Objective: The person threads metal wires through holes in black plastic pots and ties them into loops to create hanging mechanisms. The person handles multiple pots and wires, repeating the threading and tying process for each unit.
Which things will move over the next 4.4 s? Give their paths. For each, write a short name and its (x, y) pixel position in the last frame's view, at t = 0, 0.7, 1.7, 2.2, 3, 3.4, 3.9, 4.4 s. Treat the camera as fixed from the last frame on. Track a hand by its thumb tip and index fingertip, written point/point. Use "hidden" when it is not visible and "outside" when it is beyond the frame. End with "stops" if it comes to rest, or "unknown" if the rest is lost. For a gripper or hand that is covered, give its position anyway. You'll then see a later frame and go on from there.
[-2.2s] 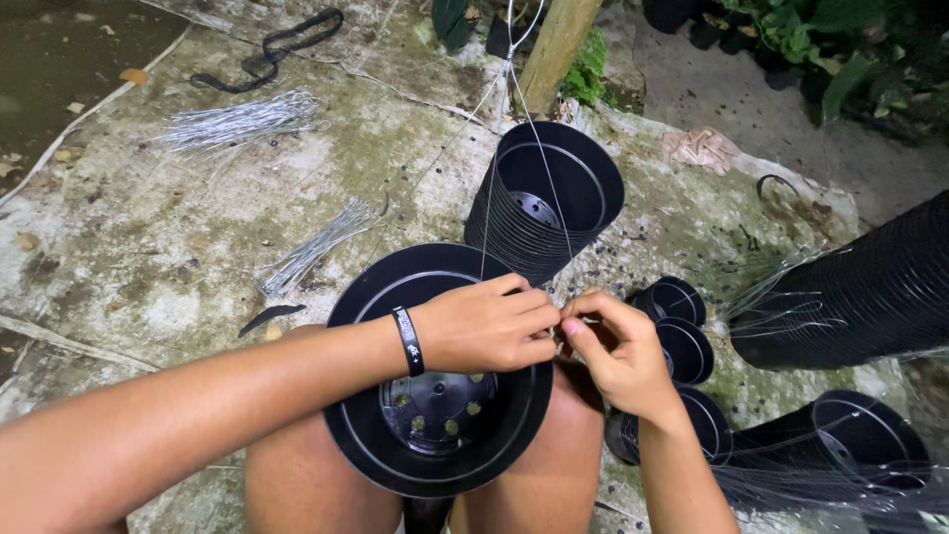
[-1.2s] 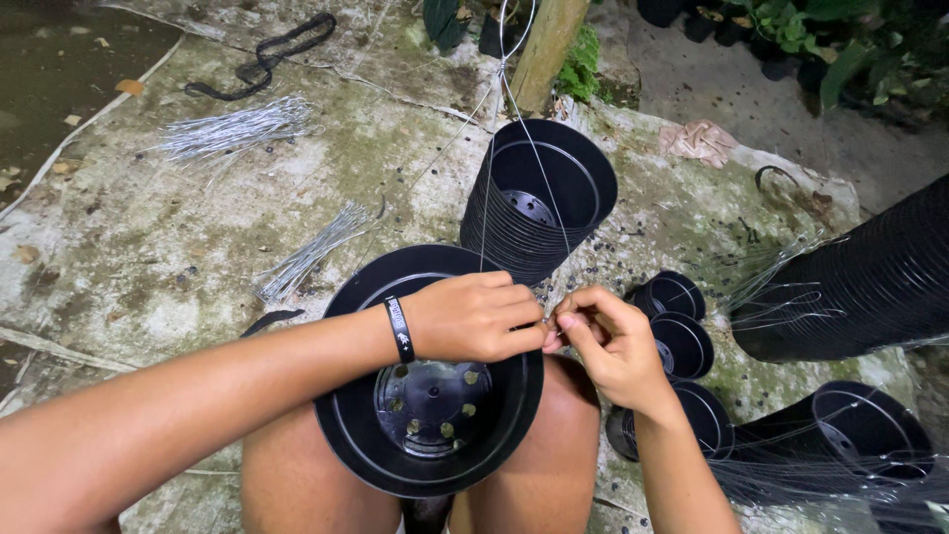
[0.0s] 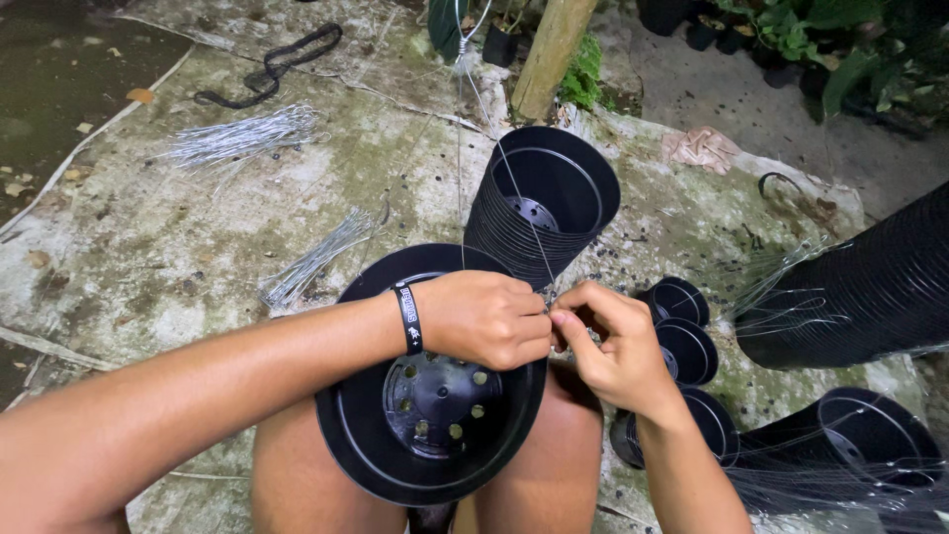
black plastic pot: (433, 380) (434, 388) (435, 387) (430, 382) (447, 416) (436, 414) stops
wire hanger with hook: (477, 141) (494, 155) (487, 173) (492, 146) (298, 319) (368, 338) (429, 348) (371, 370)
left hand: (521, 343)/(520, 335) (536, 348)/(533, 343) (531, 334)/(532, 331) (526, 334)/(542, 297) (416, 288)/(435, 273) (448, 288)/(452, 282) (453, 296)/(449, 287) (446, 299)/(446, 287)
right hand: (558, 315)/(559, 317) (560, 323)/(560, 323) (539, 313)/(542, 308) (525, 375)/(549, 367) (491, 310)/(481, 300) (467, 303)/(462, 289) (452, 302)/(453, 288) (453, 297)/(455, 292)

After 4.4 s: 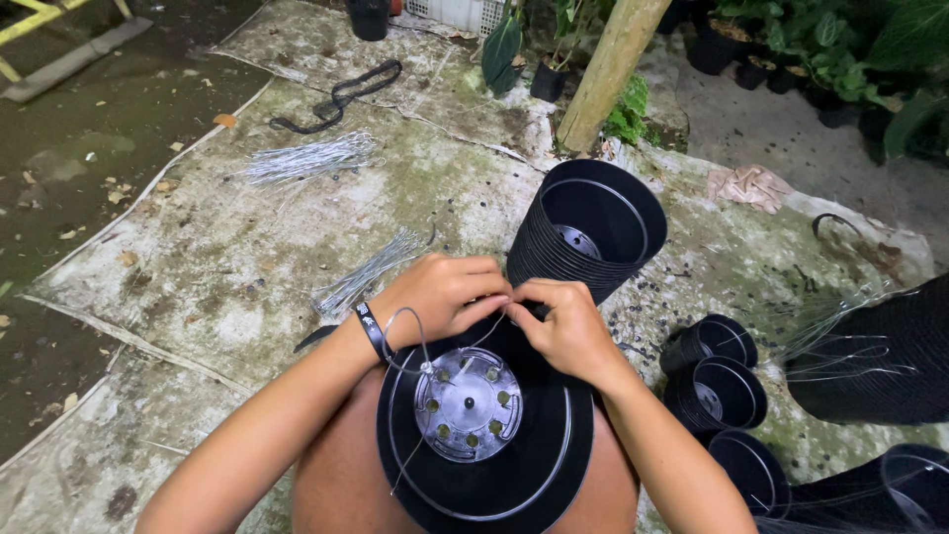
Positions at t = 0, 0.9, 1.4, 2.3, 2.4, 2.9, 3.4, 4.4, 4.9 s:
wire hanger with hook: (429, 366) (412, 351) (433, 389) (384, 334) (399, 320) (422, 313) (534, 366) (520, 358) (502, 336)
right hand: (507, 305)/(510, 301) (519, 291)/(525, 289) (528, 289)/(533, 290) (511, 280)/(514, 284) (523, 291)/(524, 293) (509, 291)/(524, 293) (514, 297)/(518, 293) (513, 300)/(514, 294) (518, 316)/(511, 308)

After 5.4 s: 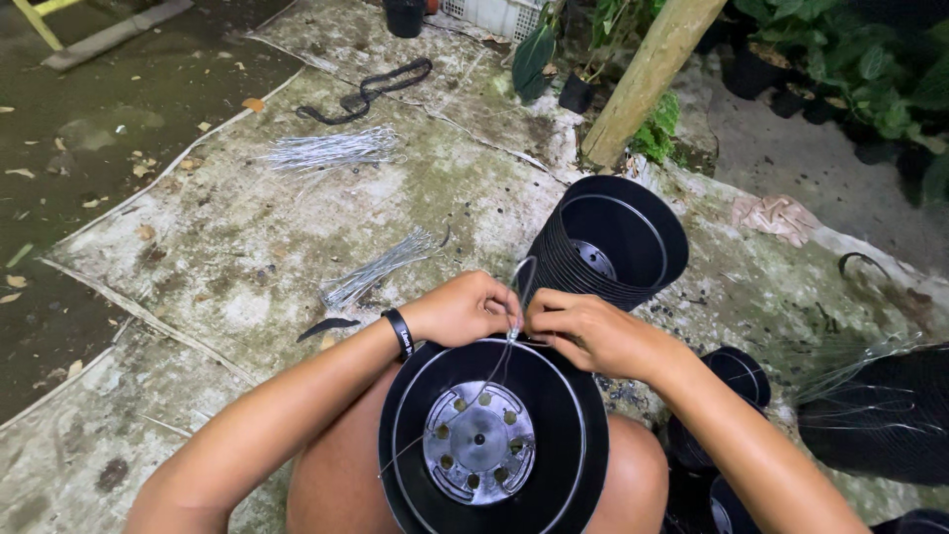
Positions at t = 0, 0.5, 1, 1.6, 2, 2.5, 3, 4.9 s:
wire hanger with hook: (504, 349) (454, 327) (501, 332) (512, 340) (455, 286) (470, 299) (447, 251) hidden
left hand: (512, 323)/(519, 327) (515, 323)/(512, 322) (512, 323)/(511, 318) (553, 331)/(565, 325) (456, 277)/(517, 255) (468, 316)/(482, 357) (458, 269)/(469, 314) unknown
right hand: (542, 346)/(537, 336) (521, 322)/(533, 313) (523, 331)/(520, 328) (527, 343)/(545, 345) (525, 324)/(525, 318) (523, 327)/(526, 325) (521, 324)/(530, 323) (610, 379)/(607, 364)

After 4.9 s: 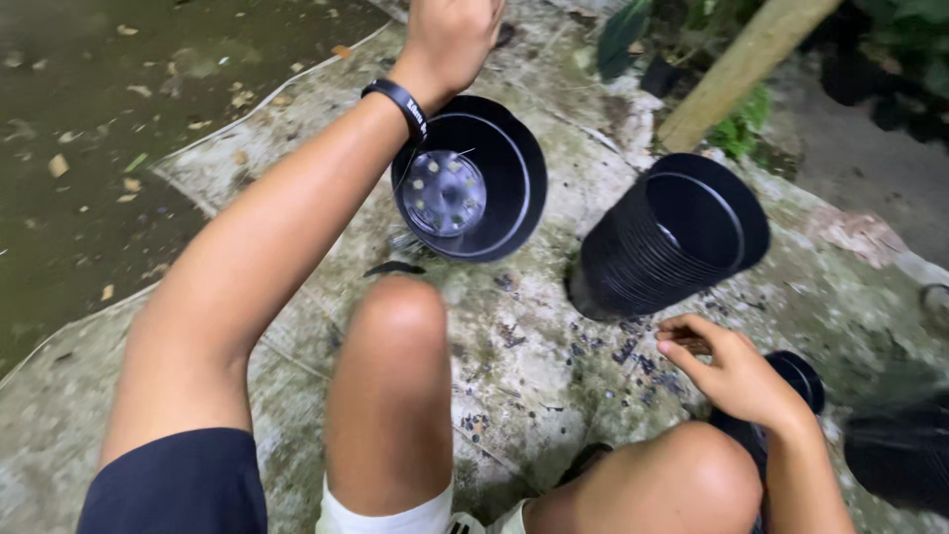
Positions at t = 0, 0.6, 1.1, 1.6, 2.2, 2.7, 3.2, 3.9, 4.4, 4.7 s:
black plastic pot: hidden (298, 262) (214, 315) stops
wire hanger with hook: hidden (233, 203) (79, 259) hidden hidden (184, 313) stops
black plastic pot: (700, 217) (700, 217) (700, 217) (705, 222) (721, 210) (781, 136) (543, 305) (517, 343) (522, 319) (521, 355)
bundle of wire hangers: (403, 240) (403, 240) (403, 240) (403, 240) (403, 240) (456, 216) (477, 206) (462, 234) (474, 194) (496, 143)
right hand: (664, 349)/(662, 336) (624, 382)/(619, 380) (637, 346)/(632, 347) (670, 265)/(672, 253) (678, 258)/(685, 253) (729, 218)/(742, 213) (567, 374)/(569, 367) (533, 383)/(529, 372) (536, 311)/(536, 300) (551, 222)/(551, 216)

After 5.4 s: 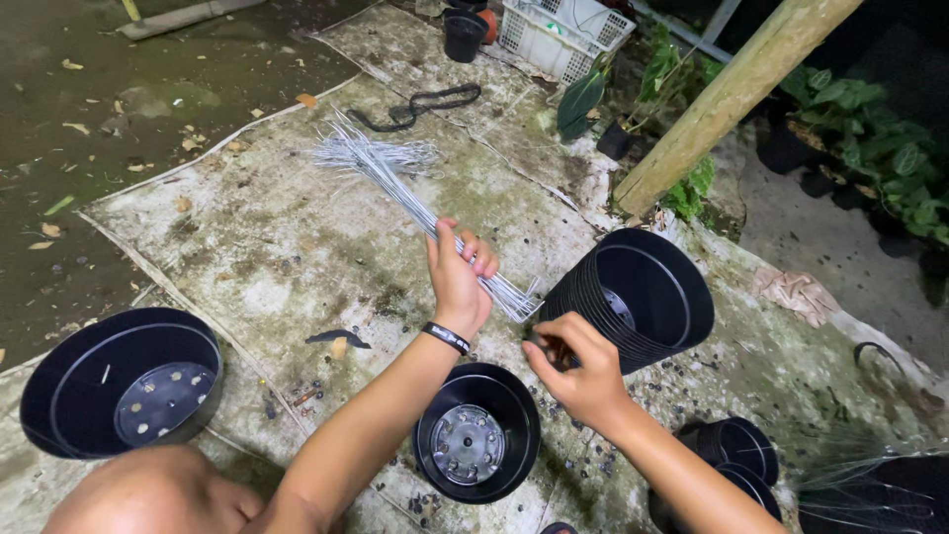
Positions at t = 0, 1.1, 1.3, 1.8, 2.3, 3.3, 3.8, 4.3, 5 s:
bundle of wire hangers: (430, 220) (459, 223) (502, 243) (582, 283) (573, 277) (560, 259) (577, 259) (574, 263) (396, 329)
wire hanger with hook: hidden hidden hidden (604, 249) (607, 268) (562, 262) (574, 261) (618, 249) (574, 276)
left hand: (439, 223)/(456, 224) (476, 239)/(484, 219) (515, 273)/(523, 253) (566, 323)/(576, 313) (553, 307)/(561, 314) (543, 284)/(543, 290) (544, 290)/(546, 293) (535, 283)/(537, 292) (398, 332)/(375, 313)
right hand: (527, 347)/(538, 333) (555, 330)/(563, 337) (574, 297)/(580, 298) (592, 265)/(594, 264) (601, 263)/(602, 268) (539, 322)/(546, 313) (549, 309)/(550, 319) (584, 292)/(582, 300) (560, 315)/(558, 321)

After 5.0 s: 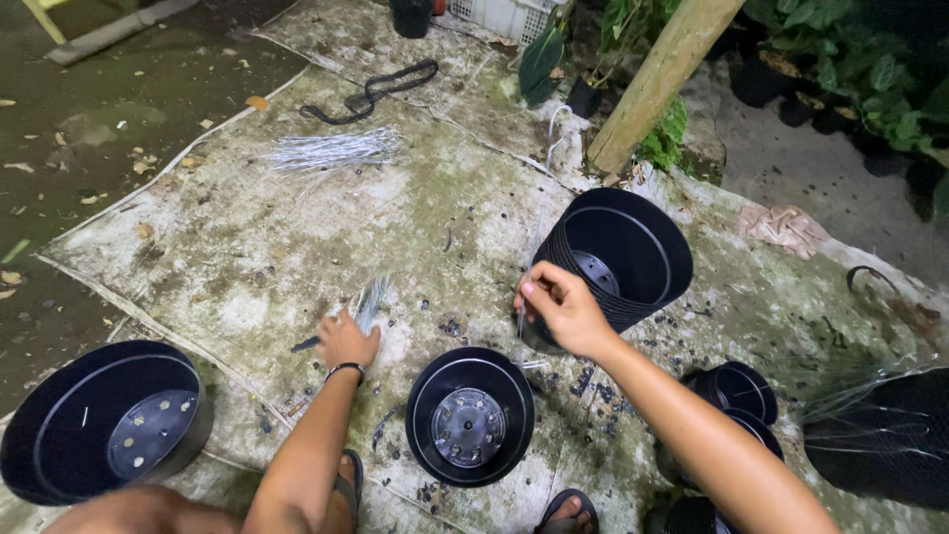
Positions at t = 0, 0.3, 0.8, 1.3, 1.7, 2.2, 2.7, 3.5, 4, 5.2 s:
bundle of wire hangers: (359, 323) (350, 358) stops
wire hanger with hook: (534, 245) (507, 274) (513, 281) (523, 292) (527, 305) (522, 306) (522, 308) (517, 320) (511, 276) (498, 267)
left hand: (374, 323)/(348, 307) (477, 226)/(489, 212) (512, 282)/(500, 273) (518, 301)/(520, 288) (520, 314)/(521, 312) (517, 309)/(520, 309) (521, 316)/(516, 317) (503, 327)/(506, 325) (498, 262)/(492, 260) (479, 243)/(476, 240)
right hand: (523, 286)/(523, 292) (506, 309)/(513, 316) (527, 285)/(520, 279) (526, 287)/(530, 293) (529, 302)/(537, 305) (534, 306)/(530, 294) (527, 304)/(528, 307) (524, 321)/(528, 320) (534, 301)/(536, 298) (535, 342)/(525, 341)

